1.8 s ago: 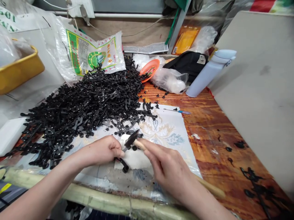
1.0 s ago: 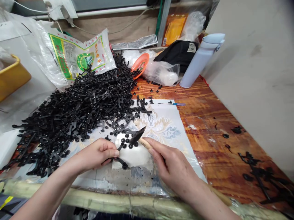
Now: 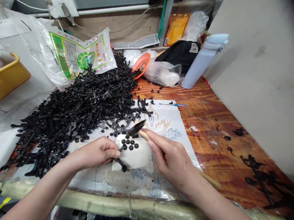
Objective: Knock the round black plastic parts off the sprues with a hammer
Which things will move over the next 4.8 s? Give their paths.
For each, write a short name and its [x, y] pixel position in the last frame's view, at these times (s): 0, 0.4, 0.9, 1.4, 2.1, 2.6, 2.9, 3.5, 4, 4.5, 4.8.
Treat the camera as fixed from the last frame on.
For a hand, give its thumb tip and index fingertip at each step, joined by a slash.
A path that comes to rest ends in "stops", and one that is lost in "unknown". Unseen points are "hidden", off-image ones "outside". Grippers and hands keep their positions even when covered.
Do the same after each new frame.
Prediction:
wooden-handled hammer: [144, 135] [144, 138] [143, 140] [134, 149] [131, 148] [148, 139] [152, 137] [150, 138] [148, 139] stops
right hand: [152, 144]/[141, 133] [154, 146]/[143, 134] [153, 149]/[144, 136] [149, 156]/[135, 143] [147, 154]/[133, 143] [149, 146]/[147, 143] [151, 142]/[152, 144] [152, 144]/[152, 146] [152, 144]/[149, 145] [151, 143]/[144, 136] [154, 143]/[147, 138]

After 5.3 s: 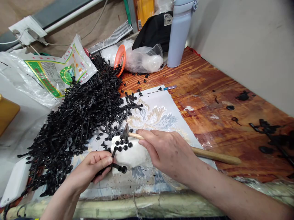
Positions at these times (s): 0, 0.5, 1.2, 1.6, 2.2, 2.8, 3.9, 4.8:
wooden-handled hammer: [135, 136] [135, 137] [121, 150] [121, 145] [121, 150] [156, 122] stops
black branched plastic sprue: [114, 165] [115, 165] [112, 166] [111, 166] [109, 167] [99, 175] [118, 167] [124, 165]
right hand: [143, 140]/[138, 135] [143, 141]/[138, 137] [132, 152]/[124, 145] [129, 151]/[124, 147] [130, 152]/[124, 147] [166, 128]/[158, 117] stops

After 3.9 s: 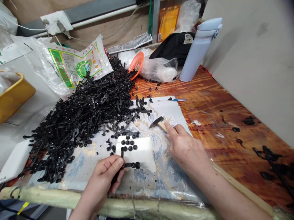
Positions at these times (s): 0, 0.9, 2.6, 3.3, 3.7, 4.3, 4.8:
wooden-handled hammer: [163, 126] [163, 127] [155, 135] [147, 149] [148, 161] [147, 151] [150, 161]
black branched plastic sprue: [124, 165] [128, 164] [126, 165] [115, 155] [123, 194] [127, 184] [115, 164]
left hand: [125, 157]/[120, 175] [130, 157]/[121, 171] [128, 158]/[118, 167] [107, 156]/[113, 157] [134, 202]/[129, 199] [128, 171]/[124, 187] [119, 151]/[113, 164]
right hand: [170, 135]/[166, 124] [172, 135]/[166, 123] [156, 141]/[149, 142] [132, 166]/[138, 153] [139, 194]/[139, 177] [132, 163]/[140, 162] [157, 169]/[151, 171]

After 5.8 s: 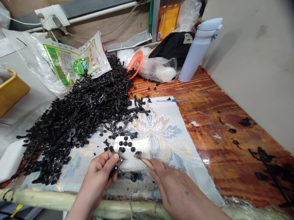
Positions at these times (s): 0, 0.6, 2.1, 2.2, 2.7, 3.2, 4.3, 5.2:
wooden-handled hammer: [147, 162] [147, 162] [146, 161] [146, 161] [146, 161] [138, 150] [128, 151] [140, 134]
black branched plastic sprue: [118, 164] [117, 164] [117, 163] [117, 162] [118, 164] [118, 164] [116, 166] [116, 174]
left hand: [121, 153]/[115, 164] [119, 153]/[114, 166] [120, 153]/[114, 164] [120, 153]/[114, 164] [122, 154]/[115, 164] [121, 152]/[114, 167] [119, 153]/[114, 167] [122, 163]/[113, 176]
right hand: [154, 172]/[150, 176] [154, 172]/[150, 175] [154, 172]/[151, 176] [154, 172]/[151, 176] [154, 172]/[150, 176] [145, 161]/[139, 161] [137, 154]/[127, 145] [131, 144]/[134, 147]

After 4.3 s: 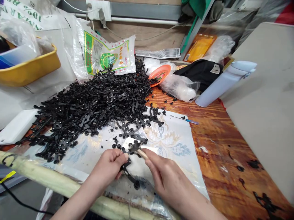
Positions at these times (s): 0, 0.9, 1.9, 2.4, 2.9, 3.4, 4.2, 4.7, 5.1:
wooden-handled hammer: [143, 154] [160, 142] [170, 159] [164, 156] [158, 163] [160, 162] [160, 162] [161, 162] [157, 156]
black branched plastic sprue: [125, 164] [126, 172] [140, 185] [128, 166] [131, 161] [134, 162] [132, 162] [134, 163] [131, 164]
left hand: [130, 152]/[122, 165] [134, 164]/[122, 174] [137, 186]/[138, 169] [134, 158]/[128, 167] [139, 153]/[131, 160] [142, 154]/[133, 159] [141, 156]/[132, 160] [142, 157]/[134, 162] [140, 155]/[131, 160]
right hand: [153, 160]/[142, 148] [150, 148]/[150, 152] [153, 171]/[155, 161] [164, 164]/[164, 175] [165, 172]/[157, 173] [165, 172]/[158, 174] [165, 173]/[160, 176] [168, 173]/[161, 177] [168, 169]/[154, 155]

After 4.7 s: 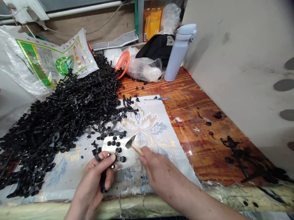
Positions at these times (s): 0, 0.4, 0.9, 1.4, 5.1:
wooden-handled hammer: [137, 150] [123, 148] [123, 145] [120, 154] [169, 142]
black branched plastic sprue: [110, 163] [109, 164] [107, 165] [106, 167] [96, 195]
left hand: [117, 153]/[112, 161] [115, 153]/[109, 160] [114, 154]/[111, 162] [114, 154]/[107, 161] [98, 197]/[106, 187]
right hand: [144, 157]/[140, 163] [137, 155]/[125, 147] [133, 155]/[121, 145] [135, 158]/[123, 148] unknown

